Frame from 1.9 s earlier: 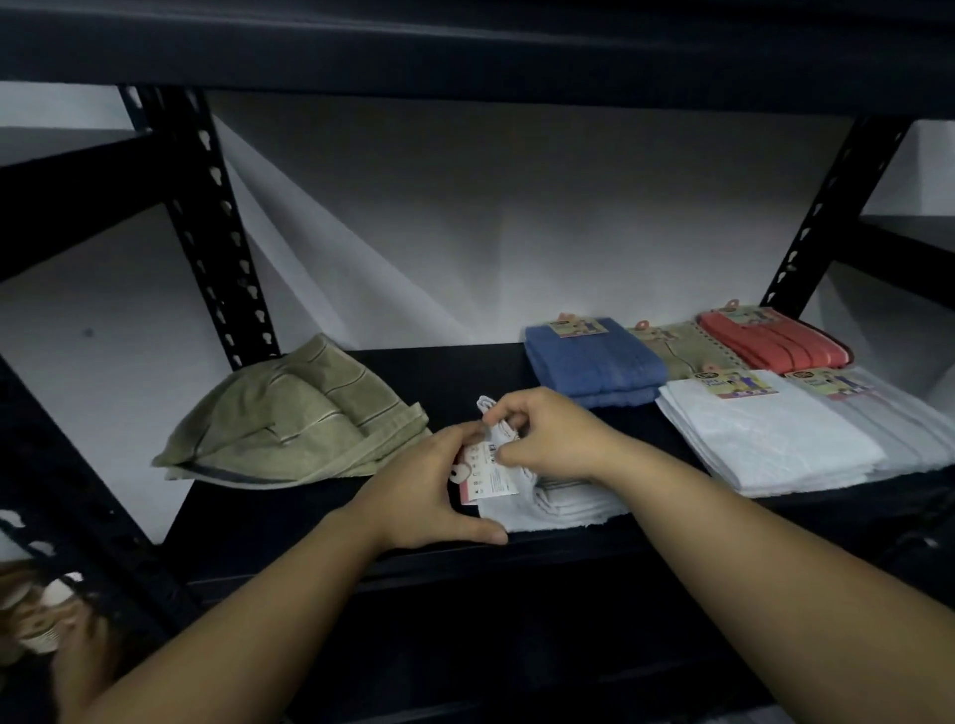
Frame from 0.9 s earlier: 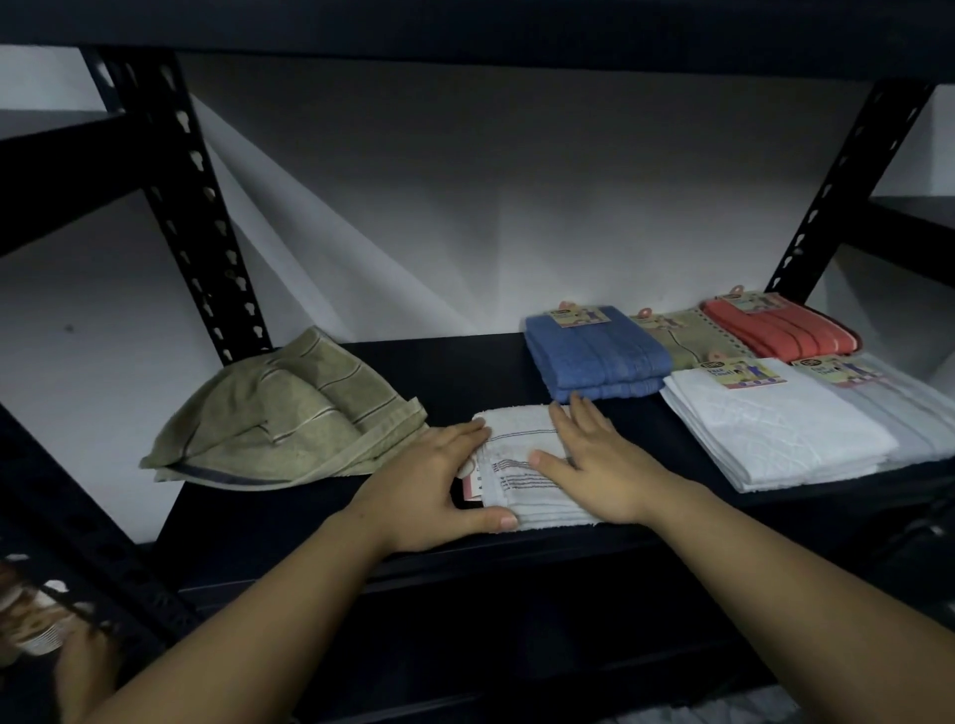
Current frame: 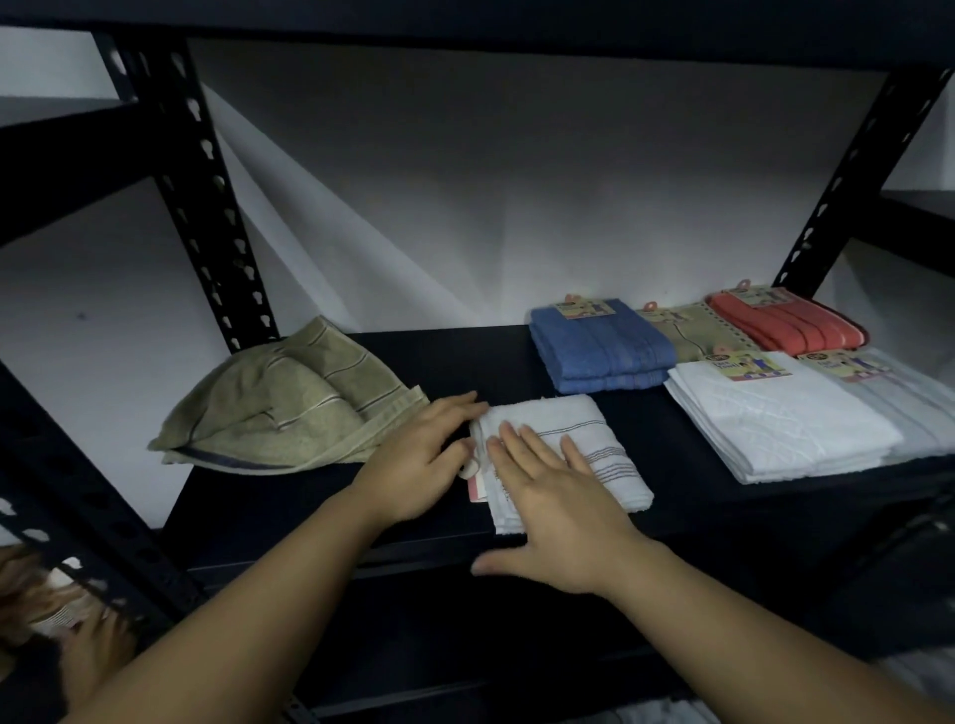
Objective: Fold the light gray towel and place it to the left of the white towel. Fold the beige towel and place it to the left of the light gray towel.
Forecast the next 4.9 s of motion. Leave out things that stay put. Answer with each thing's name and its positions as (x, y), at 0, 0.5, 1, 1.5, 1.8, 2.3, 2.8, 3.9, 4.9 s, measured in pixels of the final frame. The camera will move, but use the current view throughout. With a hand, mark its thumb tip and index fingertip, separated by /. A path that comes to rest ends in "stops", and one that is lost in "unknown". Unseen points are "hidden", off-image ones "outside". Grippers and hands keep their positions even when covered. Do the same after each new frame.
light gray striped towel: (560, 460) (583, 456) (692, 409) (829, 381) (854, 399) (845, 414) (861, 413) (861, 386) (861, 386)
beige striped towel: (291, 405) (291, 405) (291, 405) (291, 405) (291, 405) (291, 405) (291, 405) (289, 415) (431, 478)
left hand: (466, 440)/(486, 405) (538, 461)/(535, 445) (698, 338)/(674, 341) (816, 348)/(814, 340) (852, 359)/(832, 356) (893, 380)/(828, 356) (845, 372)/(792, 335) (448, 410)/(393, 374) (389, 435)/(332, 408)
right hand: (470, 553)/(491, 436) (603, 421)/(583, 400) (784, 367)/(766, 363) (882, 297)/(904, 305) (875, 327)/(914, 316) (855, 346)/(875, 335) (842, 330)/(862, 312) (541, 446)/(535, 407) (396, 430)/(404, 365)

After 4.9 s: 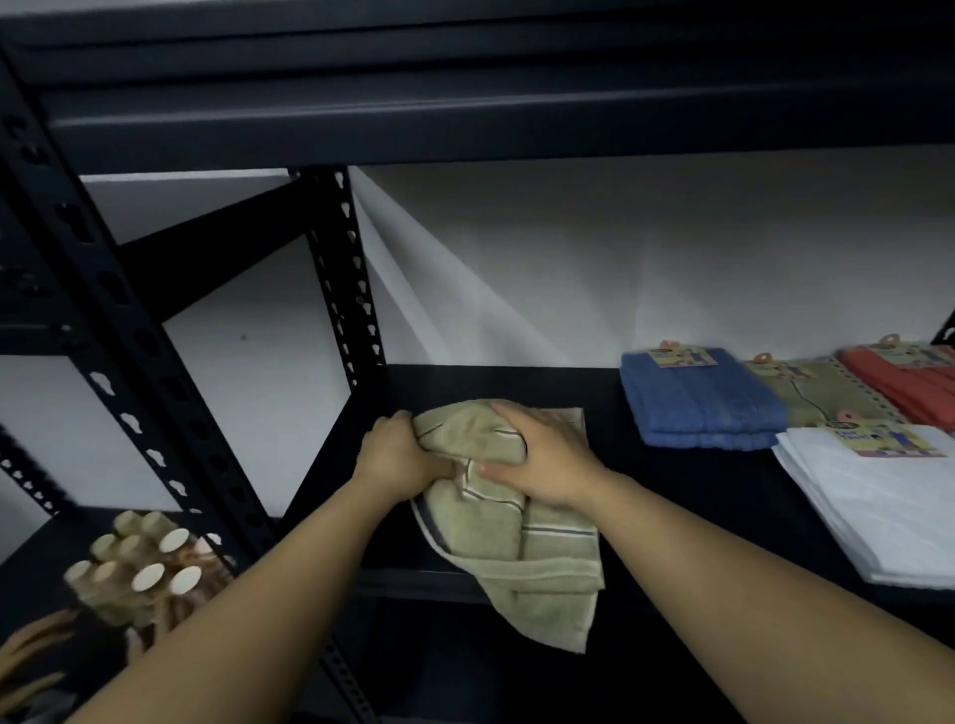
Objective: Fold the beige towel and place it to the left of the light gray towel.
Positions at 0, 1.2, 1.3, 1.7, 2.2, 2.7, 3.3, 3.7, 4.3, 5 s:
beige striped towel: (510, 511) (598, 551) (618, 553) (676, 525) (663, 568) (586, 492) (561, 490) (568, 496) (565, 497) (544, 491)
left hand: (469, 467)/(423, 435) (575, 461)/(590, 481) (573, 480)/(604, 490) (658, 417)/(682, 414) (745, 458)/(736, 437) (548, 370)/(535, 362) (460, 466)/(428, 453) (494, 465)/(476, 430) (494, 466)/(475, 430) (694, 523)/(702, 524)
right hand: (476, 464)/(490, 402) (568, 471)/(582, 454) (604, 472)/(624, 454) (735, 440)/(723, 412) (738, 443)/(730, 432) (707, 564)/(691, 544) (678, 437)/(689, 425) (521, 474)/(530, 440) (643, 488)/(645, 451) (733, 564)/(736, 535)

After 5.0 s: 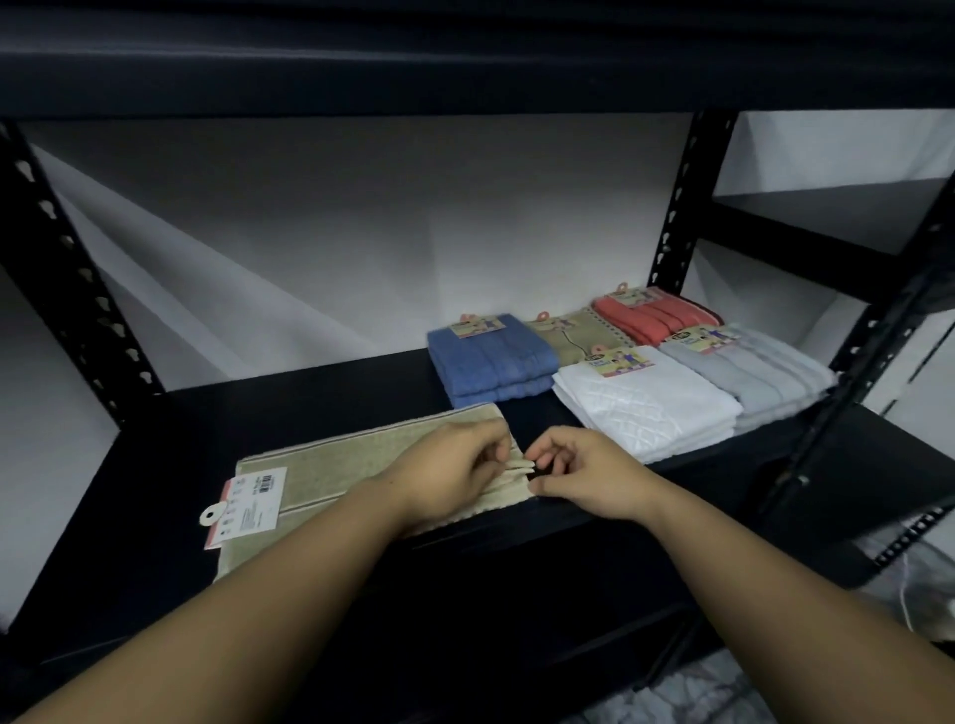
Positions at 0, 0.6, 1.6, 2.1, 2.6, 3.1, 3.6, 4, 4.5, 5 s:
beige striped towel: (373, 481) (371, 488) (372, 489) (364, 494) (372, 497) (381, 491) (400, 485) (392, 489) (396, 487) (451, 470)
left hand: (494, 465)/(498, 464) (515, 474)/(504, 447) (523, 492)/(518, 470) (506, 505)/(504, 491) (491, 508)/(494, 505) (453, 521)/(455, 518) (333, 471)/(318, 437) (335, 478)/(320, 440) (380, 509)/(381, 466) (435, 504)/(446, 461)
right hand: (530, 489)/(529, 465) (528, 490)/(525, 454) (529, 488)/(522, 459) (515, 466)/(518, 467) (519, 472)/(519, 453) (475, 444)/(490, 437) (365, 448)/(367, 423) (445, 454)/(451, 415) (483, 435)/(513, 439) (510, 390)/(502, 339)

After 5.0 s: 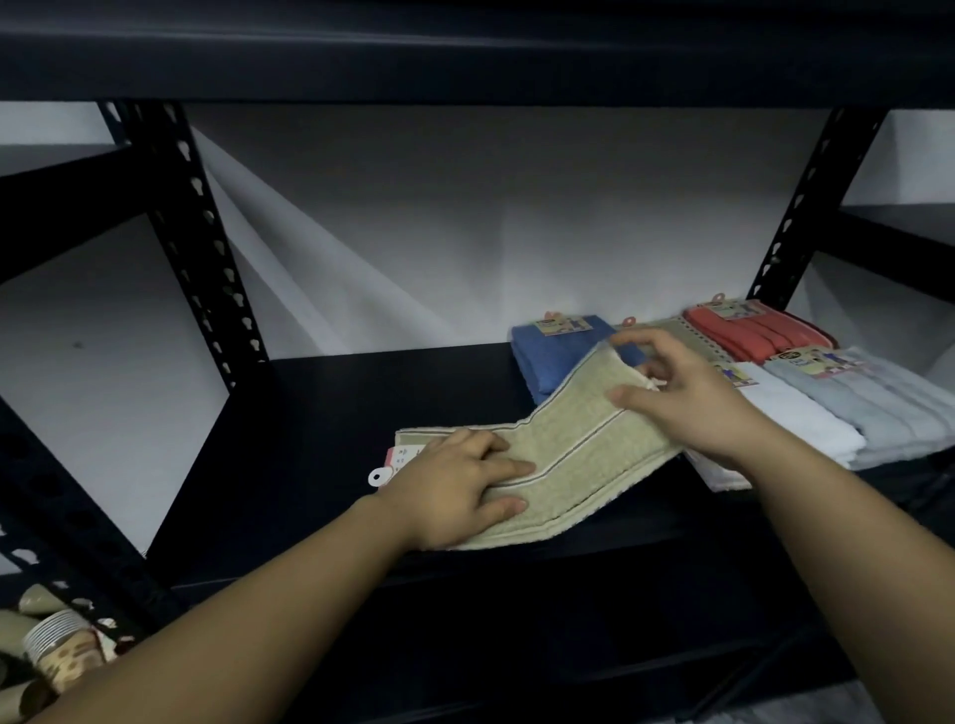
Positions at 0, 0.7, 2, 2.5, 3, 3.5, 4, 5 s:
beige striped towel: (540, 467) (499, 482) (485, 477) (490, 478) (485, 475) (500, 472) (566, 426) (682, 325)
left hand: (522, 499)/(531, 457) (432, 522)/(424, 439) (432, 542)/(430, 422) (431, 543)/(441, 451) (424, 515)/(421, 437) (411, 492)/(437, 458) (532, 381)/(523, 370) (635, 310)/(631, 314)
right hand: (610, 394)/(608, 341) (470, 437)/(458, 407) (457, 498)/(462, 428) (448, 496)/(483, 415) (415, 483)/(431, 422) (465, 505)/(459, 468) (605, 357)/(593, 362) (705, 294)/(707, 285)

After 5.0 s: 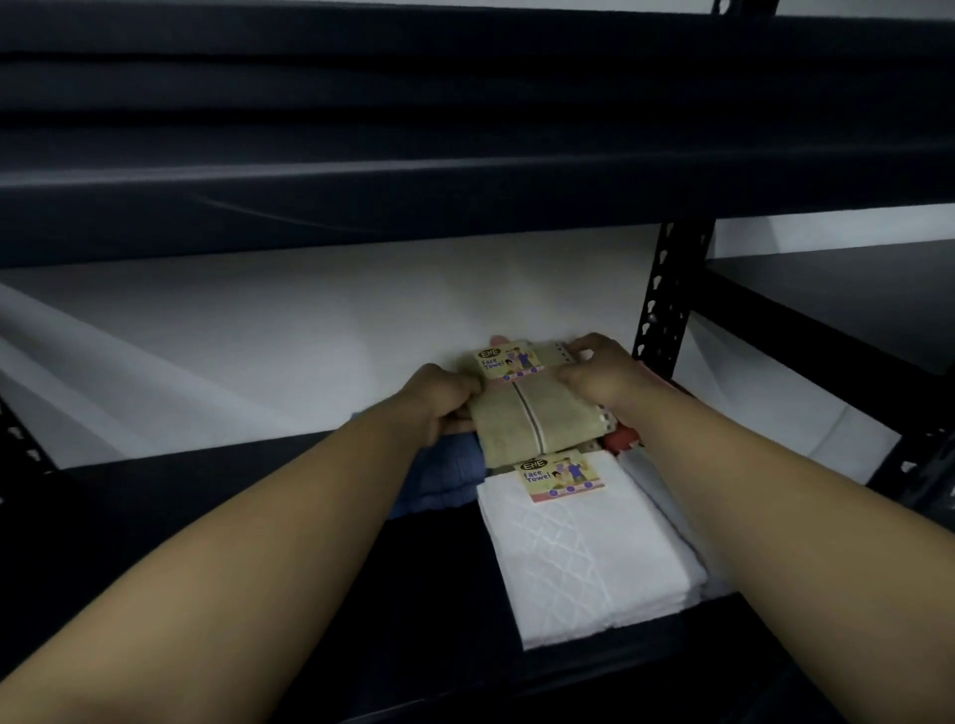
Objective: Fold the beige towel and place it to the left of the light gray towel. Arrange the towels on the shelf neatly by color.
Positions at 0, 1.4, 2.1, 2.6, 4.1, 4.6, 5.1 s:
beige striped towel: (534, 406) (532, 428) stops
folded blue towels: (430, 463) (430, 463) (379, 477) (219, 543) (29, 604) (2, 609) (6, 601)
folded white towels: (588, 545) (588, 545) (557, 556) (396, 569) (177, 575) stops
second beige striped towel: (495, 464) (495, 464) (495, 464) (495, 464) (495, 464) (495, 464) (490, 486)
left hand: (477, 392)/(478, 395) (486, 407)/(462, 378) (422, 450)/(409, 414) (253, 521)/(262, 464) (28, 607)/(75, 523) (95, 569)/(128, 490) (289, 544)/(294, 481)
right hand: (556, 370)/(565, 357) (526, 396)/(530, 383) (500, 582)/(501, 496) (318, 586)/(353, 507) (141, 578)/(207, 493) (179, 534)/(231, 477) (428, 413)/(446, 394)

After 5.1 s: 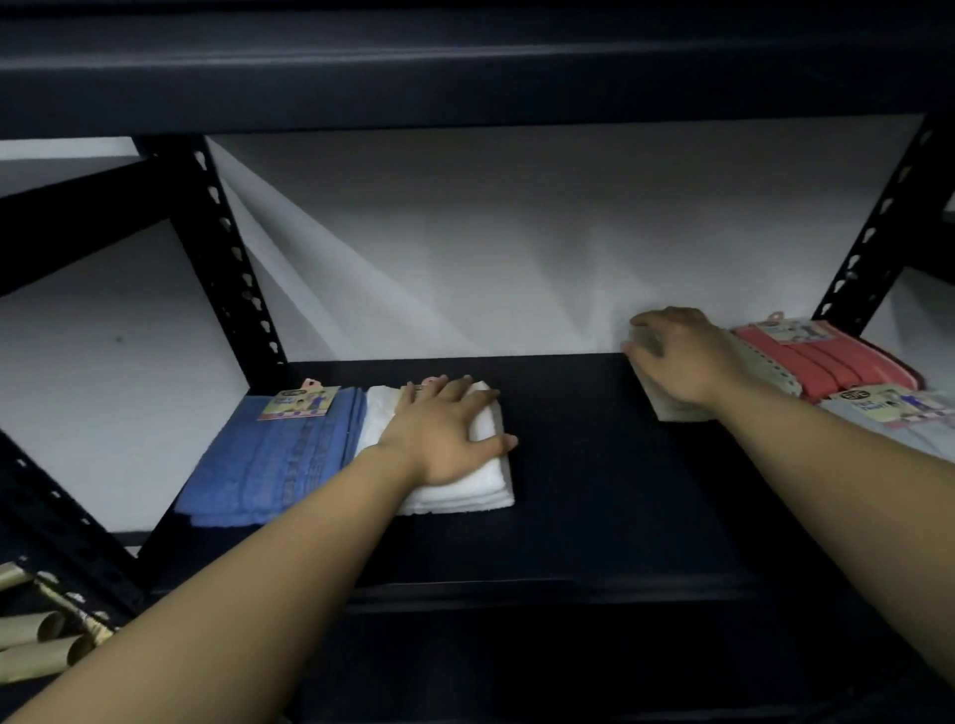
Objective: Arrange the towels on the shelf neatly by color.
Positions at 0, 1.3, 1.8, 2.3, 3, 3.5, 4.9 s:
light gray striped towel: (906, 424) (906, 424) (906, 424) (906, 424) (933, 479) (911, 480) (703, 439)
beige striped towel: (713, 369) (575, 437) (561, 440) (577, 441) stops
second beige striped towel: (694, 412) (578, 497) (565, 500) (594, 498) stops
second light gray striped towel: outside outside outside outside (885, 542) (878, 543) (690, 496)
left hand: (513, 435)/(496, 389) (488, 424)/(485, 382) (501, 423)/(490, 380) (646, 420)/(612, 380) (639, 423)/(602, 391) (637, 423)/(600, 389) (627, 421)/(606, 384)
right hand: (627, 342)/(635, 328) (538, 431)/(572, 382) (529, 427)/(564, 381) (727, 427)/(738, 408) (846, 448)/(829, 413) (873, 492)/(838, 406) (657, 437)/(672, 376)

